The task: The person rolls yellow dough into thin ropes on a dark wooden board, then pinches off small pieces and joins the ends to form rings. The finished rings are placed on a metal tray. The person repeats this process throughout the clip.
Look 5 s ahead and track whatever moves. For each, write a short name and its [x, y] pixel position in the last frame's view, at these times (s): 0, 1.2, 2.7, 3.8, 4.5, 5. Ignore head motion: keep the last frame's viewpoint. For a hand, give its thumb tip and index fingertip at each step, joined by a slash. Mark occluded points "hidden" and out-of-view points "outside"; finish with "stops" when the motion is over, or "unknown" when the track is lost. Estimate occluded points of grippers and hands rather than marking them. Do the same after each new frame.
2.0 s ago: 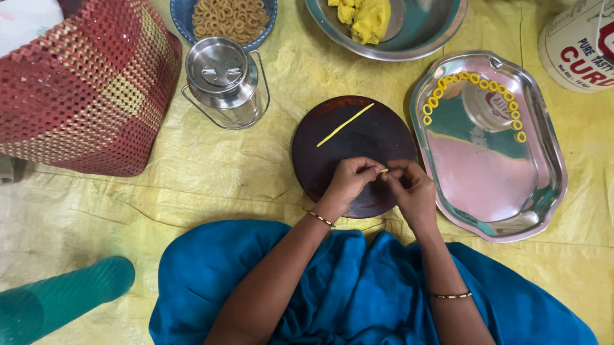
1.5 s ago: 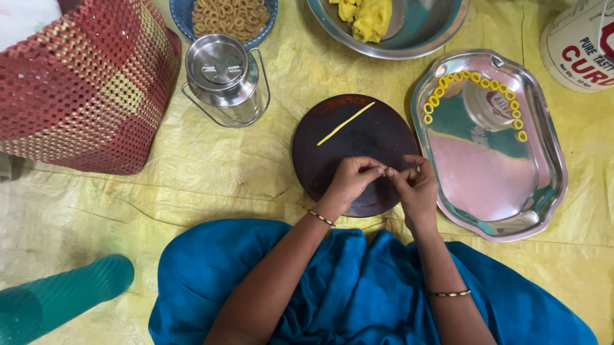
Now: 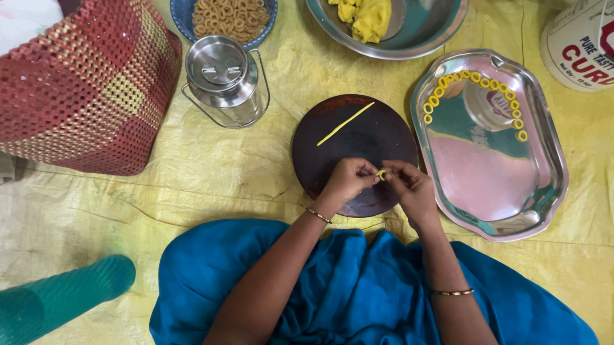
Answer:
small yellow dough ring: [382, 174] [383, 175] [380, 174] [375, 166] [382, 162] [392, 161]
left hand: [379, 179]/[378, 175] [376, 175]/[375, 175] [379, 171]/[379, 174] [372, 162]/[375, 168] [372, 158]/[380, 162] [384, 169]/[392, 166]
right hand: [387, 176]/[384, 164] [385, 176]/[384, 170] [384, 185]/[397, 149] [391, 172]/[392, 157] [391, 170]/[393, 158] [396, 167]/[398, 163]

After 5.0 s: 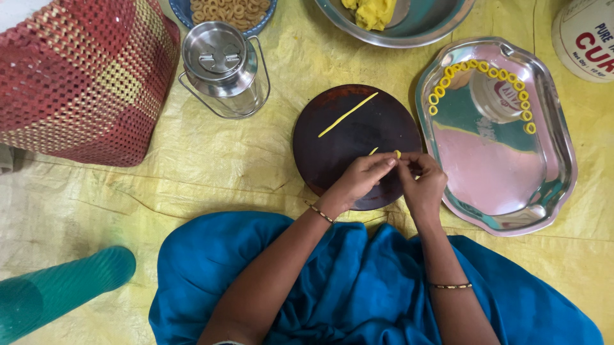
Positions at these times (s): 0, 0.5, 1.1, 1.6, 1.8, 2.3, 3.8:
small yellow dough ring: [397, 154] [393, 156] [385, 158] [388, 164] [385, 169] [391, 157] [439, 117]
left hand: [389, 163]/[397, 160] [383, 158]/[382, 155] [383, 159]/[384, 162] [386, 164]/[388, 167] [384, 162]/[386, 167] [382, 160]/[385, 165] [382, 154]/[385, 150]
right hand: [401, 160]/[403, 156] [397, 162]/[397, 158] [392, 165]/[392, 153] [390, 166]/[388, 160] [390, 168]/[387, 160] [399, 161]/[393, 151] [446, 115]/[445, 111]

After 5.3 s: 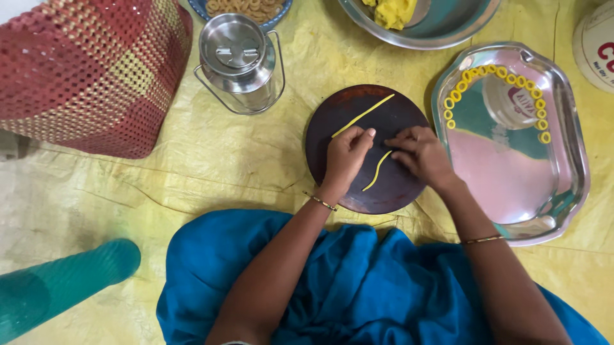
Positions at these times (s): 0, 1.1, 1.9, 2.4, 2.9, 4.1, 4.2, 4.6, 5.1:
short yellow dough rope: [378, 171] [386, 178] [401, 164] hidden hidden hidden hidden hidden hidden
left hand: [372, 132]/[367, 147] [390, 152]/[400, 167] [397, 163]/[400, 165] [401, 167]/[402, 165] [402, 164]/[403, 163] [395, 167]/[396, 171] [394, 168]/[395, 172] [383, 171]/[380, 166] [395, 163]/[397, 159]
right hand: [394, 158]/[389, 143] [415, 172]/[415, 164] [417, 174]/[415, 165] [412, 170]/[418, 153] [408, 171]/[416, 152] [403, 176]/[398, 163] [404, 174]/[399, 163] [407, 171]/[408, 161] [404, 172]/[406, 153]

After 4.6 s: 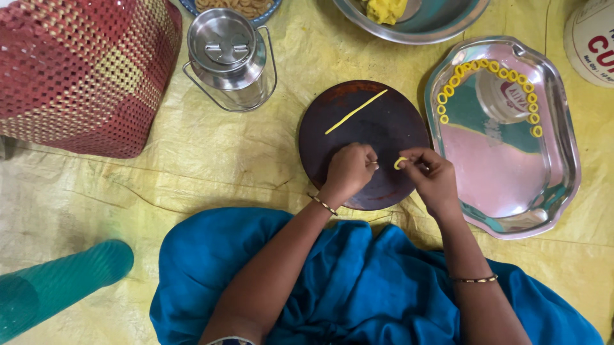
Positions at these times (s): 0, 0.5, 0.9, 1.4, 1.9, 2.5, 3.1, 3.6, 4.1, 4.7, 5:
small yellow dough ring: [400, 163] [393, 166] [394, 169] [389, 156] [391, 147] [386, 149] [390, 154] [390, 158] [453, 128] [445, 126] [445, 126]
left hand: [378, 166]/[374, 161] [390, 157]/[391, 153] [390, 170]/[387, 171] [384, 153]/[388, 156] [384, 154]/[389, 149] [384, 153]/[388, 151] [382, 143]/[388, 152] [385, 150]/[388, 154] [377, 141]/[375, 135] [376, 140]/[378, 143] [375, 140]/[377, 142]
right hand: [402, 165]/[403, 155] [399, 166]/[401, 147] [392, 169]/[393, 151] [410, 160]/[423, 136] [410, 159]/[419, 138] [406, 161]/[409, 145] [405, 158]/[404, 142] [395, 164]/[393, 154] [454, 130]/[456, 127] [449, 128]/[448, 124] [454, 129]/[452, 123]

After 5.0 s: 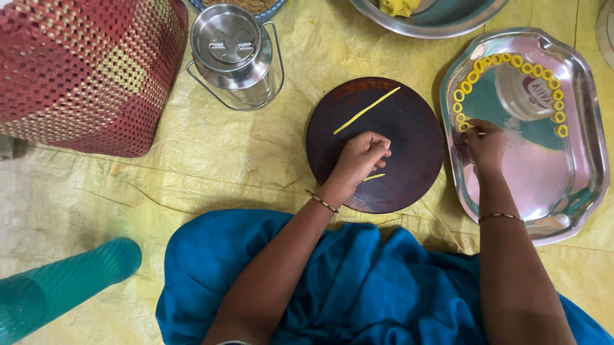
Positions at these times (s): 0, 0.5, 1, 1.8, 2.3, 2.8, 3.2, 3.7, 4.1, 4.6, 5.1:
short yellow dough rope: [374, 176] [374, 176] [369, 178] [371, 163] [336, 135] [333, 132] hidden hidden hidden hidden hidden
long yellow dough rope: [366, 110] [366, 110] [366, 110] [366, 110] [366, 110] [358, 113] [362, 113] [360, 121] [361, 119] [363, 127] [361, 121]
left hand: [387, 144]/[389, 145] [374, 130]/[378, 135] [363, 122]/[368, 124] [330, 107]/[335, 104] [286, 89]/[292, 86] [288, 88]/[293, 85] [296, 89]/[300, 87] [297, 90]/[304, 88] [299, 90]/[306, 88] [298, 89]/[305, 87] [304, 90]/[308, 88]
right hand: [472, 131]/[471, 123] [444, 131]/[451, 116] [373, 184]/[373, 178] [376, 166]/[376, 164] [326, 143]/[327, 139] [330, 140]/[329, 129] [329, 139]/[330, 134] [334, 169]/[332, 142] [332, 172]/[334, 133] [345, 193]/[349, 152] [339, 168]/[345, 126]

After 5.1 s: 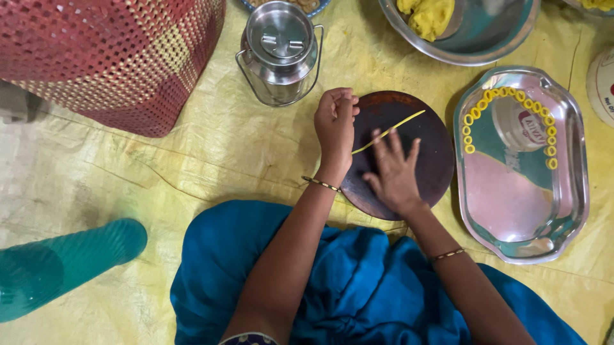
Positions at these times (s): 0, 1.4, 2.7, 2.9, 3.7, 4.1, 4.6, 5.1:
long yellow dough rope: [388, 132] [393, 153] [408, 166] [408, 166] [411, 178] [420, 161] [579, 211] [579, 211]
left hand: [351, 95]/[353, 94] [378, 126]/[373, 117] [365, 166]/[362, 160] [402, 158]/[383, 128] [443, 200]/[438, 155] [458, 157]/[451, 114] outside outside
right hand: [364, 174]/[378, 134] [439, 155]/[440, 151] [398, 252]/[400, 230] [394, 249]/[397, 232] [371, 256]/[367, 249] [373, 251]/[368, 245] [453, 261]/[423, 220] [479, 305]/[404, 260]

